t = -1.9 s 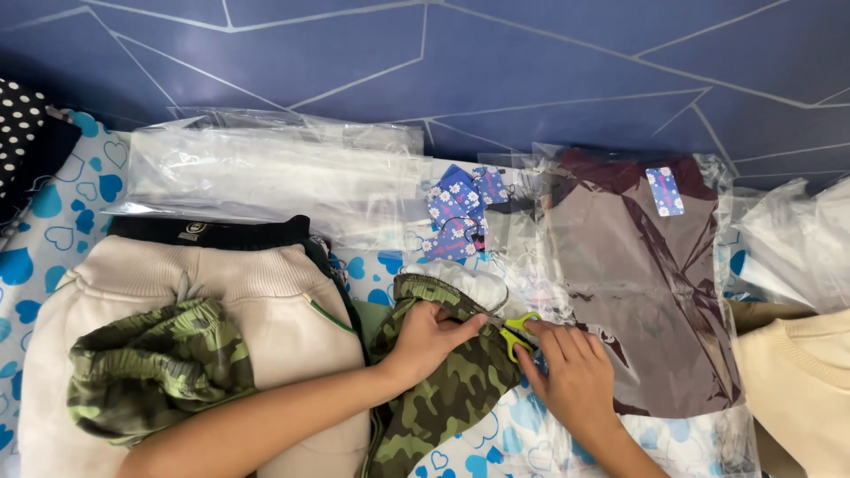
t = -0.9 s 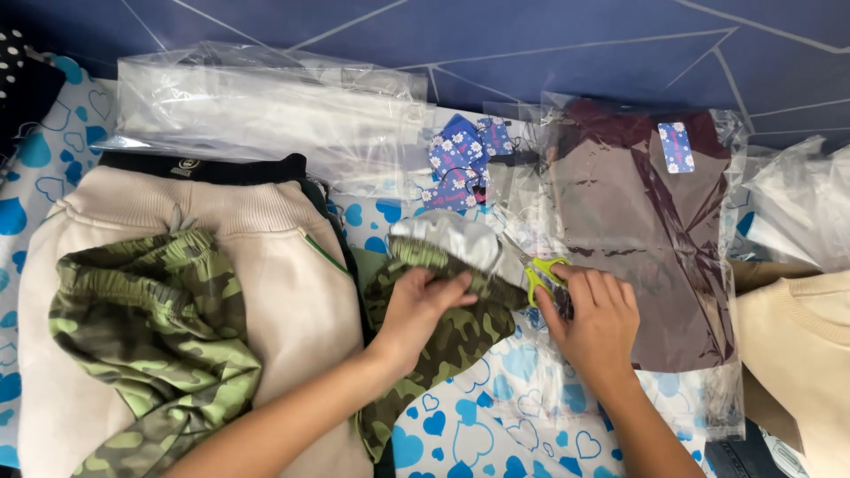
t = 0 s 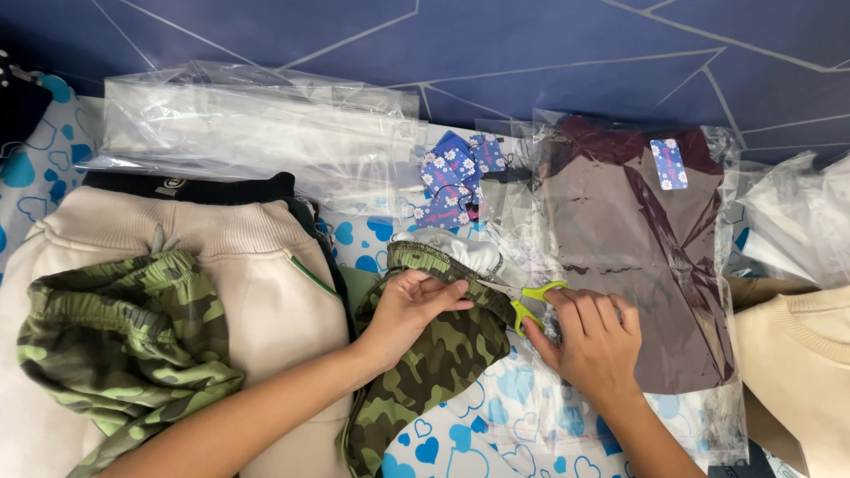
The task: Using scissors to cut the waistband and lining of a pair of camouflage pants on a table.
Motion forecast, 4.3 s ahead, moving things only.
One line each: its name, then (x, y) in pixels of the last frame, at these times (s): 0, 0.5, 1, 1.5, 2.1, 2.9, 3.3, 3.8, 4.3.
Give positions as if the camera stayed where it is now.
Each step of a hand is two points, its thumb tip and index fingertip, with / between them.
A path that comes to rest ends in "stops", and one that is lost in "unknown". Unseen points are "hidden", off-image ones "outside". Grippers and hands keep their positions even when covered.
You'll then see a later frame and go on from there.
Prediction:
green-handled scissors: (521, 299) (527, 299) (518, 305) (524, 311) (519, 314) (503, 323) (504, 318) (508, 312) (517, 303)
left hand: (456, 288)/(449, 296) (453, 296)/(440, 313) (467, 306)/(457, 325) (471, 316)/(467, 313) (461, 330)/(451, 328) (446, 339)/(454, 336) (448, 339)/(457, 337) (473, 313)/(464, 309) (459, 286)/(446, 302)
right hand: (528, 314)/(550, 295) (539, 303)/(550, 295) (524, 313)/(540, 301) (529, 314)/(544, 305) (523, 322)/(537, 312) (512, 330)/(530, 314) (508, 327)/(525, 314) (518, 318)/(535, 312) (525, 312)/(538, 306)

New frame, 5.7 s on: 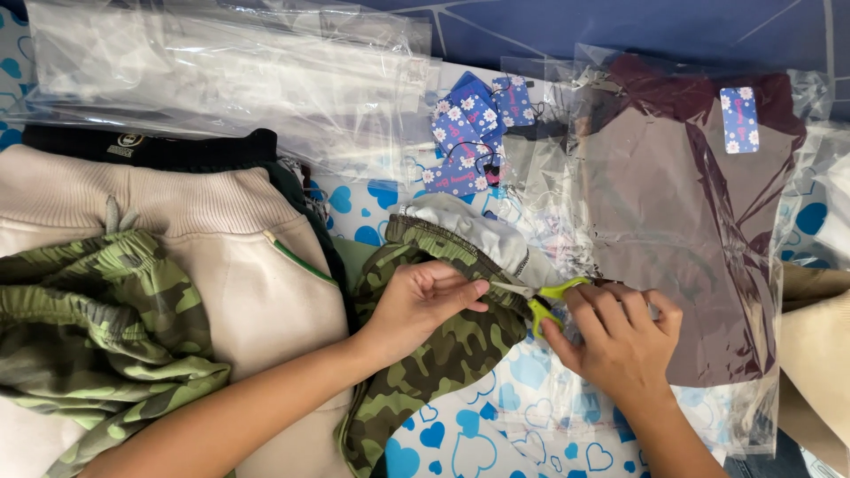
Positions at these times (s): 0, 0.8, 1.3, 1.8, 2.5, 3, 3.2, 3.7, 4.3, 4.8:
green-handled scissors: (538, 299) (542, 297) (536, 307) (542, 300) (527, 312) (542, 302) (533, 307) (537, 308) (538, 299) (557, 300)
left hand: (477, 290)/(474, 303) (481, 299)/(478, 290) (482, 301)/(472, 290) (485, 315)/(466, 302) (488, 319)/(476, 313) (486, 317)/(460, 317) (488, 319)/(461, 319) (487, 324)/(463, 318) (479, 328)/(455, 326) (504, 350)/(479, 337)
right hand: (553, 306)/(572, 295) (548, 308)/(567, 304) (546, 317)/(569, 306) (546, 309)/(565, 306) (533, 325)/(560, 310) (550, 308)/(568, 307) (537, 317)/(559, 307) (544, 309)/(562, 305) (544, 306)/(561, 304) (542, 325)/(534, 308)

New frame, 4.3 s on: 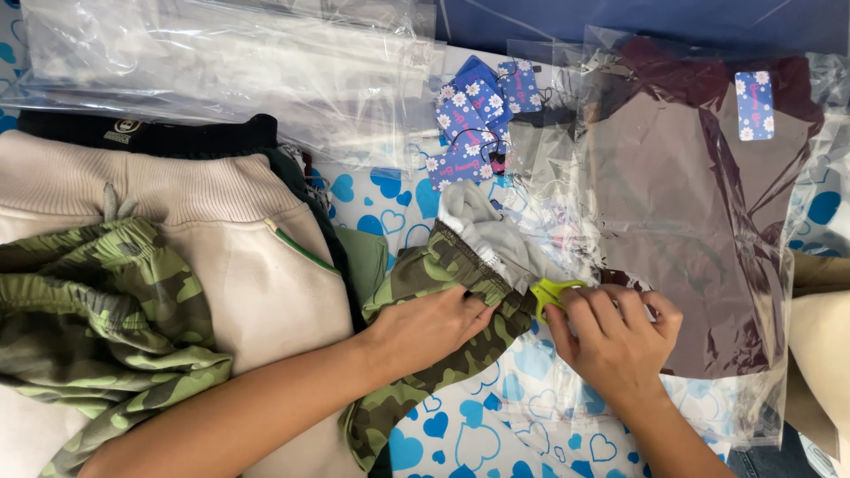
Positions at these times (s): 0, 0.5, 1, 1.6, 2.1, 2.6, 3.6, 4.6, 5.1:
green-handled scissors: (545, 292) (564, 292) (482, 348) (599, 299) (569, 278) (606, 303) (564, 285) (570, 287) (580, 272)
camouflage pants with grey lining: (449, 300) (445, 295) (436, 311) (490, 304) (463, 290) (462, 295) (452, 310) (461, 309) (462, 310)
left hand: (484, 320)/(460, 319) (510, 343)/(485, 329) (487, 206)/(447, 214) (434, 231)/(533, 262) (450, 192)/(444, 196) (510, 297)/(517, 296) (491, 239)/(500, 258) (496, 264)/(485, 264) (501, 273)/(502, 264)
right hand: (551, 298)/(569, 297) (549, 318)/(541, 301) (490, 361)/(493, 341) (583, 316)/(587, 298) (546, 303)/(540, 287) (571, 315)/(585, 294) (552, 306)/(564, 293) (581, 287)/(603, 283) (590, 278)/(607, 279)

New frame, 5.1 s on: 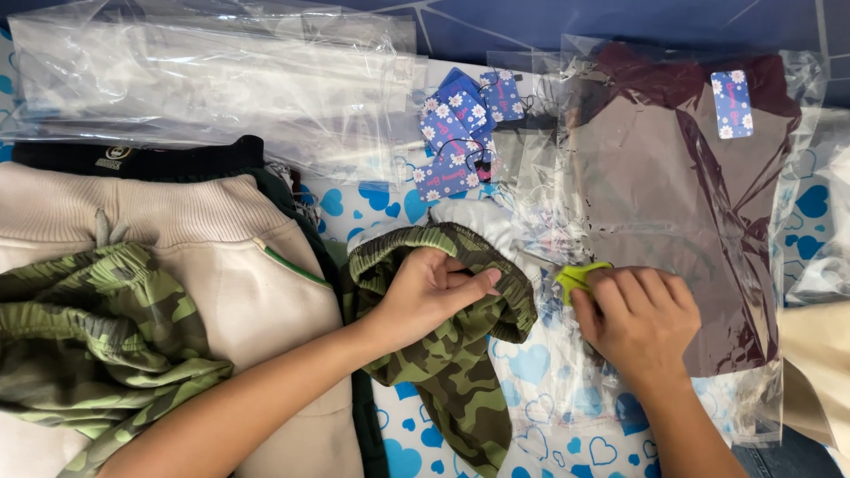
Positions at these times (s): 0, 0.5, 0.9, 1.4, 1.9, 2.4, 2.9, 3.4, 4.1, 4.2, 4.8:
green-handled scissors: (567, 276) (555, 291) (559, 287) (565, 290) (555, 292) (561, 297) (549, 304) (559, 306) (548, 310) (547, 299) (562, 286)
left hand: (488, 281)/(489, 272) (502, 292)/(475, 297) (504, 299)/(486, 285) (502, 305)/(479, 290) (490, 313)/(487, 301) (459, 318)/(497, 301) (469, 323)/(475, 319) (453, 326)/(473, 323) (485, 314)/(463, 317) (494, 313)/(459, 321) (507, 296)/(480, 281)
right hand: (577, 283)/(593, 283) (562, 299)/(591, 286) (566, 295)/(585, 291) (572, 286)/(595, 290) (561, 297)/(584, 297) (561, 296)/(584, 296) (553, 312)/(575, 310) (564, 303)/(585, 305) (558, 307)/(581, 307) (552, 311)/(574, 306) (571, 296)/(591, 289)

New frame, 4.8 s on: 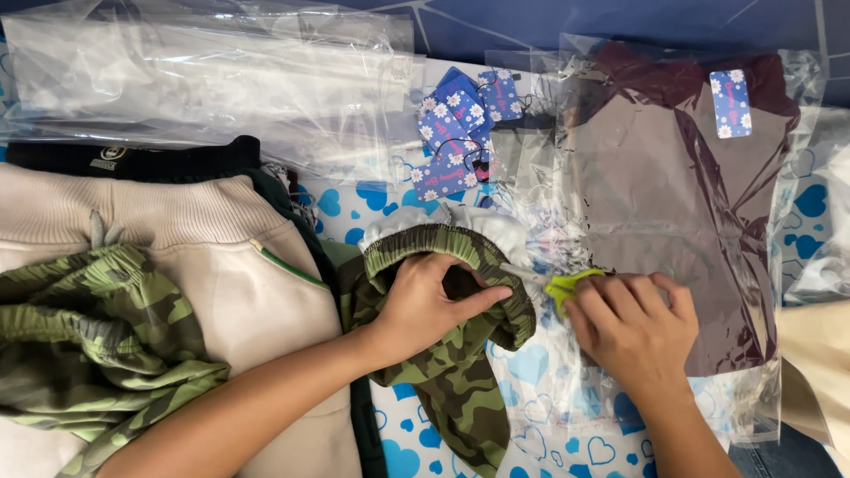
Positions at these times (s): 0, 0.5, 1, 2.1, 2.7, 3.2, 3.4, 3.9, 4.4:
green-handled scissors: (559, 285) (596, 292) (556, 294) (584, 280) (543, 290) (562, 275) (544, 296) (559, 277) (546, 302)
camouflage pants with grey lining: (449, 319) (448, 320) (441, 322) (416, 271) stops
left hand: (504, 296)/(477, 281) (497, 284)/(466, 265) (499, 289)/(468, 272) (495, 291)/(489, 299) (487, 291)/(477, 255) (490, 298)/(479, 261) (492, 298)/(480, 261) (494, 301)/(482, 272) (500, 307)/(489, 284)
right hand: (568, 295)/(588, 289) (580, 291)/(597, 289) (526, 324)/(536, 293) (587, 280)/(596, 262) (551, 301)/(575, 283) (564, 285)/(588, 289) (552, 303)/(584, 295) (566, 285)/(588, 288) (556, 304)/(586, 295)

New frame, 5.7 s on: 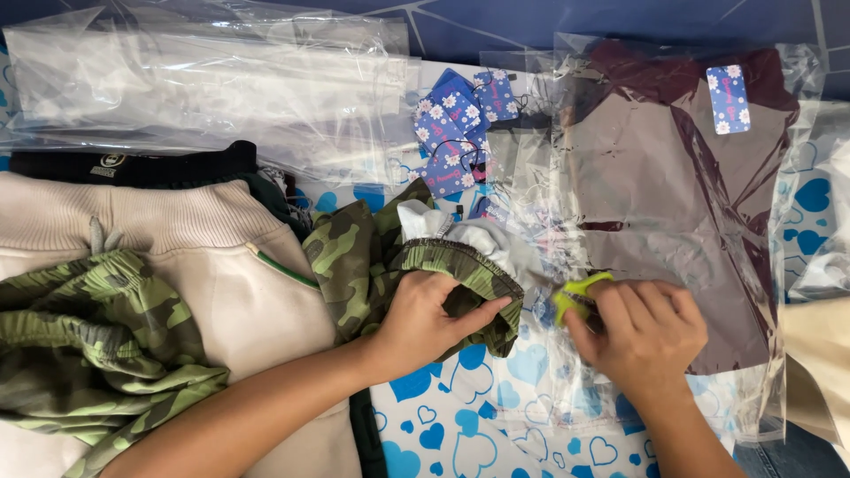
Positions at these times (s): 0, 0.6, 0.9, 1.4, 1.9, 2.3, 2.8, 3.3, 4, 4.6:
green-handled scissors: (566, 293) (563, 287) (557, 286) (551, 305) (547, 304) (544, 306) (551, 282) (539, 304) (532, 290) (559, 297)
camouflage pants with grey lining: (414, 271) (413, 269) (412, 264) (404, 262) (402, 256) (406, 256) (404, 257) (420, 264) (412, 263) (408, 264)
left hand: (502, 305)/(489, 294) (495, 313)/(468, 308) (489, 313)/(474, 303) (453, 306)/(456, 307) (457, 301)/(463, 297) (459, 307)/(459, 307) (457, 310)/(464, 303) (508, 310)/(490, 302) (466, 258)/(459, 261) (449, 245)/(453, 242)
right hand: (569, 290)/(597, 292) (566, 291)/(590, 297) (560, 297)/(586, 301) (560, 304)/(585, 301) (550, 317)/(576, 292) (552, 313)/(577, 297) (552, 297)/(576, 295) (545, 313)/(570, 303) (545, 307)/(572, 297) (561, 294)/(587, 294)

